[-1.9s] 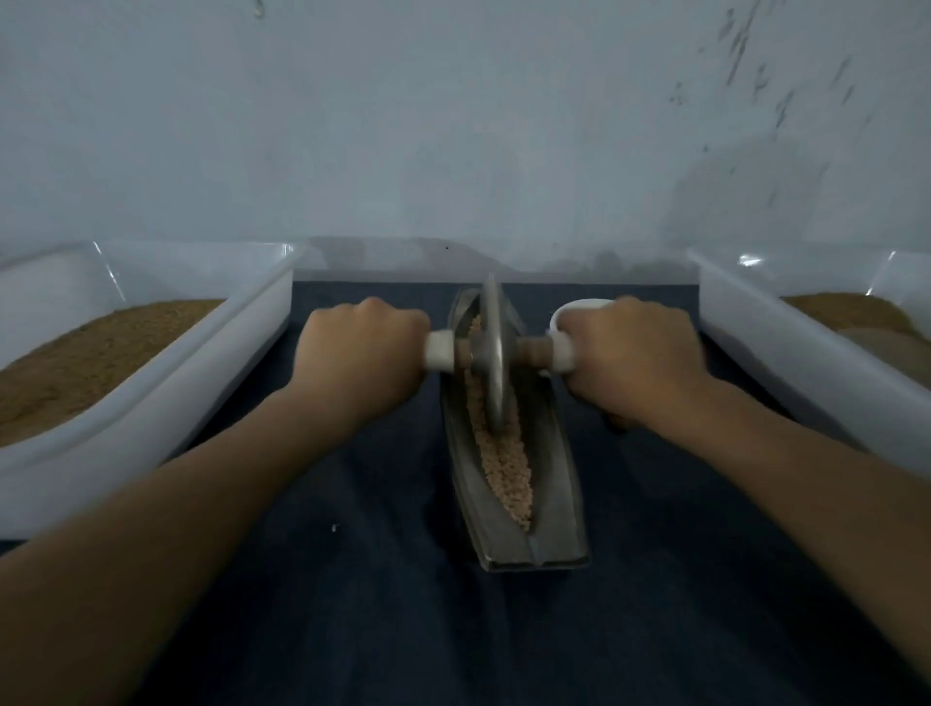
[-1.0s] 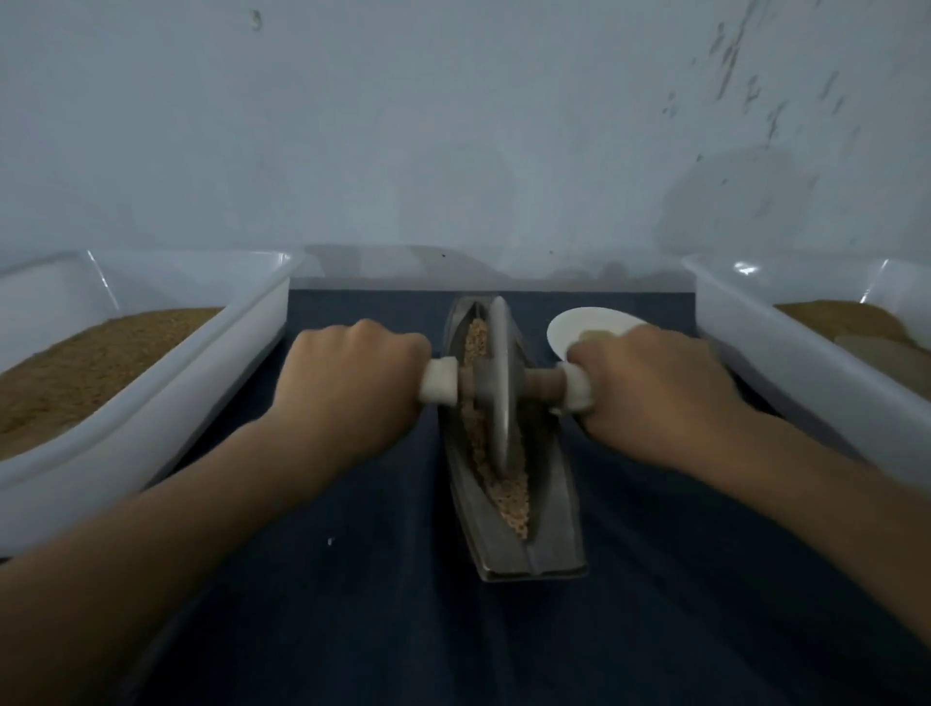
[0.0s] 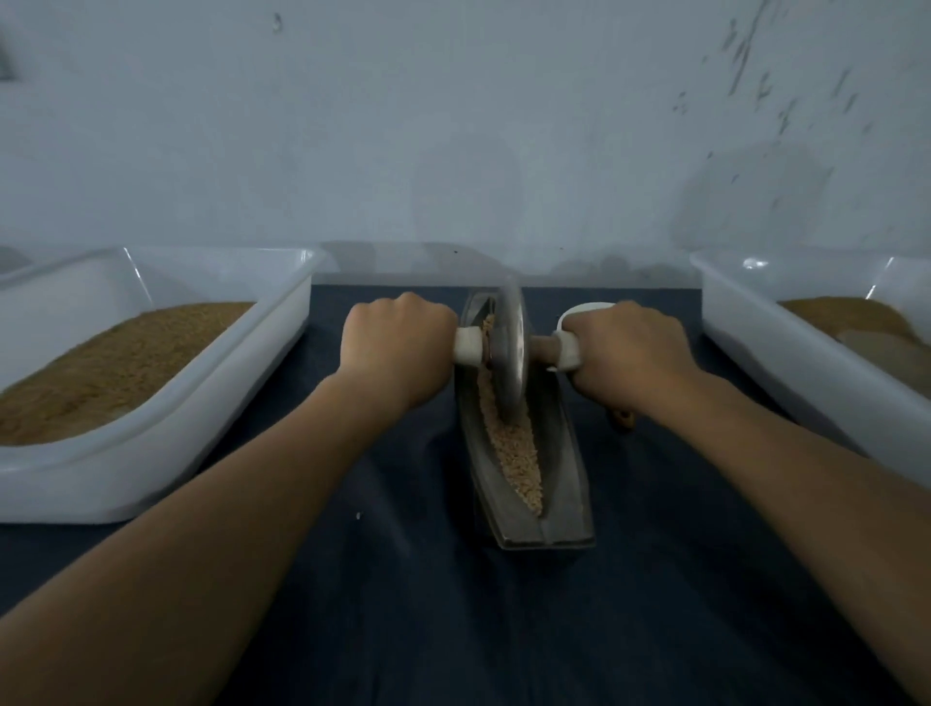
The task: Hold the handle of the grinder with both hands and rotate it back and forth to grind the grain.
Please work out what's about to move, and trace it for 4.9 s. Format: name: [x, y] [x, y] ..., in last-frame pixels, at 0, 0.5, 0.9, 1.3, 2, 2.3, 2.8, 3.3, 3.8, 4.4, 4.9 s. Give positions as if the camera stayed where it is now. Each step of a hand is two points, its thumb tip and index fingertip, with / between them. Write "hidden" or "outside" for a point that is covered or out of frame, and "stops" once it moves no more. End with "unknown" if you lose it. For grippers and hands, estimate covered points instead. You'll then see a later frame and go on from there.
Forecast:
metal grinding wheel with wooden handles: [511, 348] [506, 347] [514, 382] [531, 406] [524, 396] [508, 362] [497, 348] [509, 346] [503, 338] [524, 335] [504, 359]
left hand: [429, 348]/[426, 350] [434, 342]/[429, 342] [420, 388]/[413, 389] [421, 408]/[410, 398] [408, 394]/[403, 383] [425, 366]/[416, 361] [427, 356]/[418, 358] [430, 336]/[428, 336] [429, 337]/[427, 338] [442, 316]/[441, 318] [422, 362]/[418, 363]
right hand: [579, 360]/[587, 358] [578, 359]/[580, 355] [596, 394]/[610, 380] [617, 424]/[621, 396] [607, 406]/[617, 382] [588, 371]/[594, 359] [578, 358]/[584, 348] [575, 354]/[580, 351] [568, 351]/[574, 345] [573, 356]/[578, 357] [575, 367]/[586, 359]

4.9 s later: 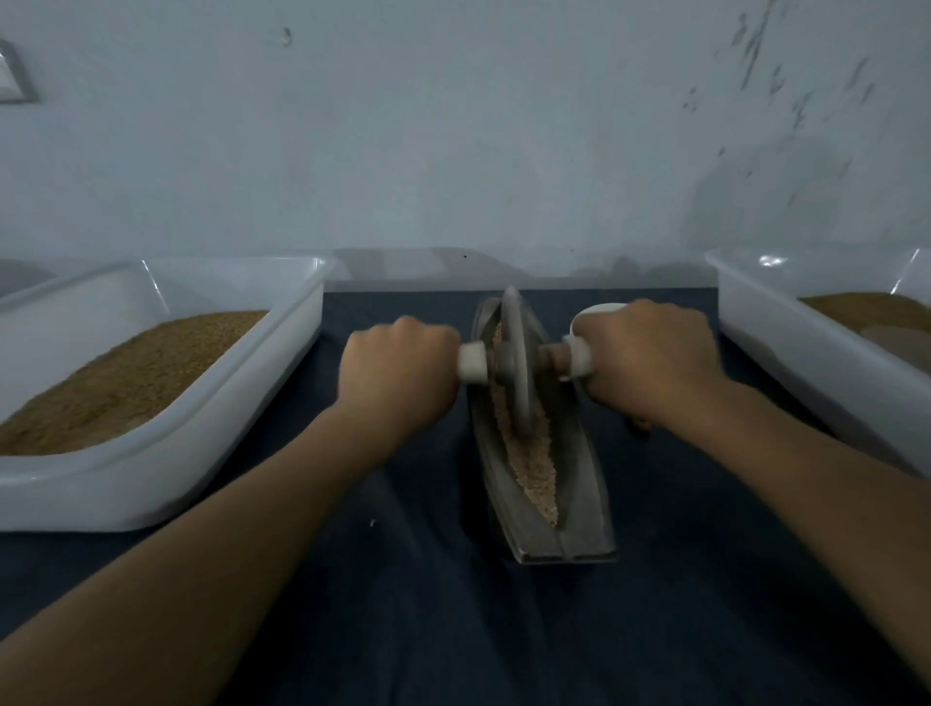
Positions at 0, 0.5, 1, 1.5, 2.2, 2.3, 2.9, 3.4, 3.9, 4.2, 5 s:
metal grinding wheel with wooden handles: [516, 361] [524, 395] [536, 406] [535, 400] [528, 388] [518, 355] [522, 352] [532, 377] [539, 399] [518, 330] [532, 393]
left hand: [434, 366]/[430, 367] [430, 390]/[419, 386] [426, 410]/[416, 396] [425, 408]/[424, 391] [422, 401]/[414, 393] [436, 354]/[428, 353] [440, 349]/[434, 346] [428, 379]/[427, 369] [423, 397]/[422, 385] [447, 326]/[441, 319] [424, 395]/[421, 387]
right hand: [589, 368]/[600, 360] [610, 391]/[620, 379] [630, 420]/[643, 396] [618, 409]/[633, 392] [614, 395]/[625, 373] [592, 360]/[594, 347] [593, 359]/[598, 350] [615, 386]/[626, 377] [623, 413]/[635, 393] [579, 349]/[586, 342] [619, 409]/[636, 392]

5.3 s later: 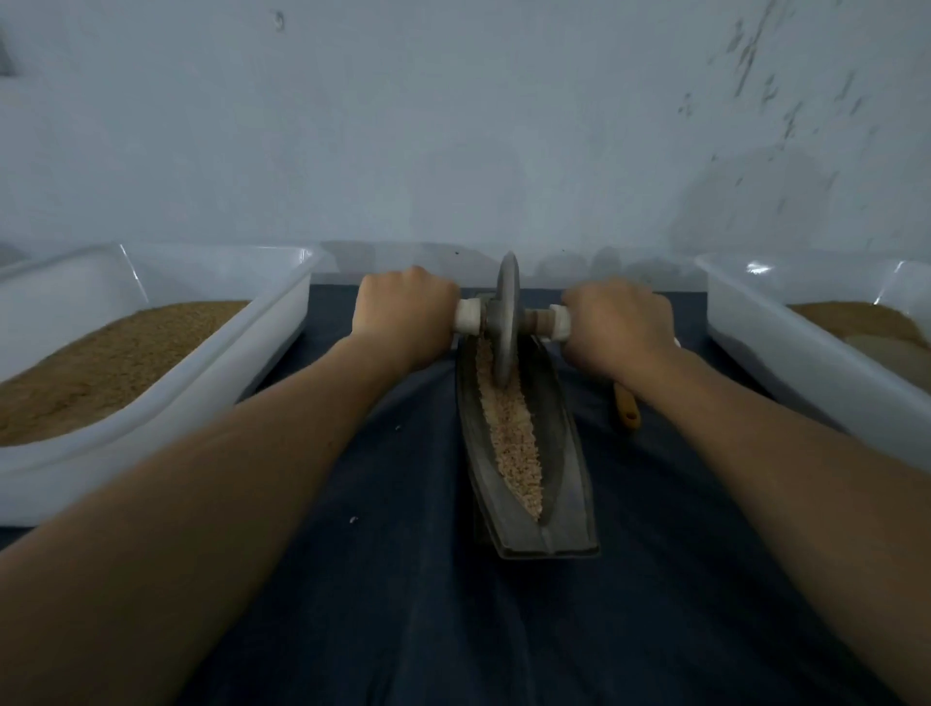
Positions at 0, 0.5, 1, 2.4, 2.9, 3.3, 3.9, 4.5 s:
metal grinding wheel with wooden handles: [506, 319] [502, 320] [517, 353] [517, 353] [516, 342] [509, 345] [507, 328] [505, 333]
left hand: [439, 322]/[432, 317] [443, 326]/[433, 319] [427, 343]/[426, 339] [423, 355]/[424, 349] [431, 331]/[427, 327] [422, 342]/[422, 344] [439, 324]/[439, 323] [433, 327]/[427, 327]
right hand: [566, 344]/[574, 336] [565, 336]/[573, 329] [589, 361]/[596, 354] [601, 379]/[610, 371] [592, 354]/[594, 352] [588, 355]/[595, 350] [580, 347]/[584, 340] [581, 344]/[585, 340]

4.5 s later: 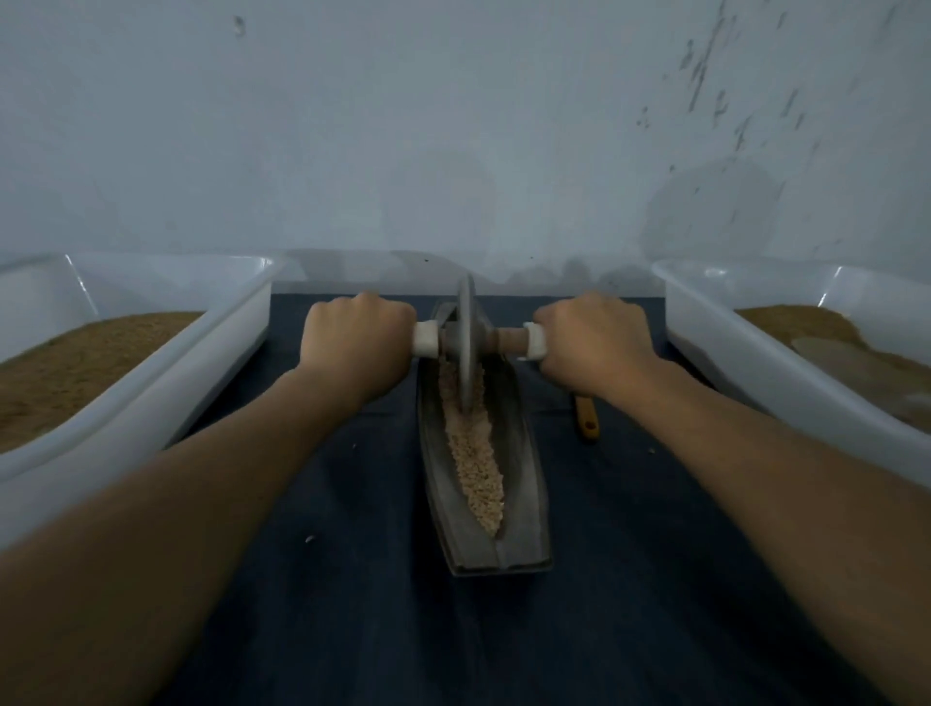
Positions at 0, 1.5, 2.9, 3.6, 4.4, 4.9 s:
metal grinding wheel with wooden handles: [467, 341] [479, 380] [471, 382] [488, 413] [469, 347] [469, 382]
left hand: [394, 336]/[389, 336] [379, 370]/[377, 369] [379, 391]/[375, 385] [369, 418]/[364, 405] [391, 346]/[383, 346] [379, 382]/[370, 382]
right hand: [542, 351]/[546, 347] [564, 385]/[572, 373] [570, 395]/[574, 378] [582, 428]/[592, 405] [546, 355]/[553, 347] [559, 377]/[563, 367]

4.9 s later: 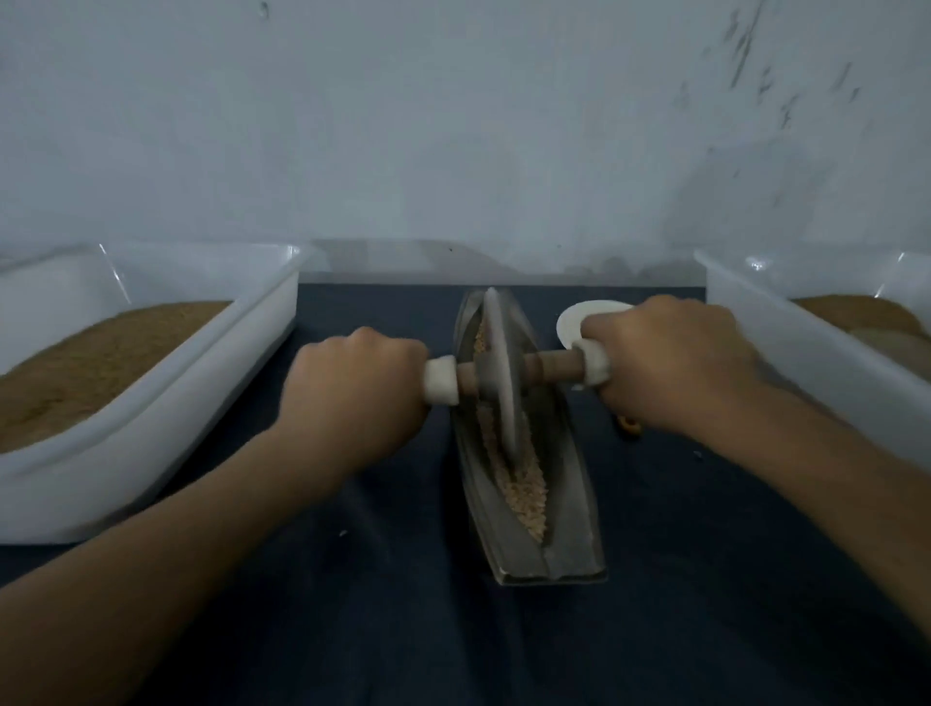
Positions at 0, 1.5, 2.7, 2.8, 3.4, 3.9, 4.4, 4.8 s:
metal grinding wheel with wooden handles: [503, 374] [508, 392] [510, 382] [514, 399] [525, 397] [520, 385] [504, 372] [506, 333]
left hand: [410, 373]/[401, 373] [414, 408]/[400, 394] [407, 392]/[399, 386] [400, 402]/[390, 393] [400, 393]/[379, 386] [396, 390]/[393, 379] [404, 387]/[396, 381] [423, 329]/[420, 326]
right hand: [598, 370]/[603, 360] [604, 390]/[611, 377] [616, 404]/[627, 379] [626, 412]/[634, 380] [627, 416]/[631, 387] [608, 405]/[623, 386] [596, 379]/[607, 370] [579, 347]/[580, 344]

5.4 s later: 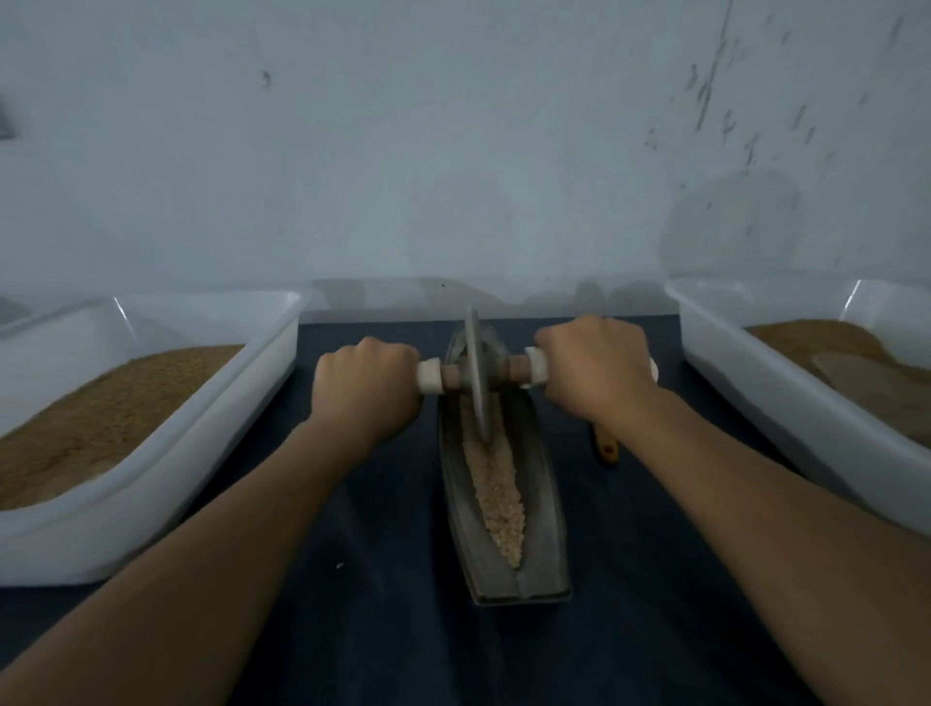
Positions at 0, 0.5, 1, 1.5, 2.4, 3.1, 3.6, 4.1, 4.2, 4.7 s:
metal grinding wheel with wooden handles: [477, 374] [487, 371] [491, 383] [495, 406] [500, 411] [498, 428] [496, 429] [491, 427] [496, 440] [500, 434]
left hand: [407, 382]/[397, 389] [413, 371]/[409, 371] [412, 385]/[404, 382] [407, 411]/[404, 405] [404, 420]/[403, 410] [404, 428]/[400, 418] [405, 431]/[401, 420] [407, 444]/[401, 433] stops
right hand: [557, 374]/[553, 366] [550, 381]/[548, 372] [555, 387]/[560, 380] [569, 418]/[578, 406] [571, 428]/[581, 416] [573, 425]/[583, 416] [577, 436]/[575, 421] [577, 430]/[574, 414] [582, 438]/[579, 419] [579, 435]/[580, 420]

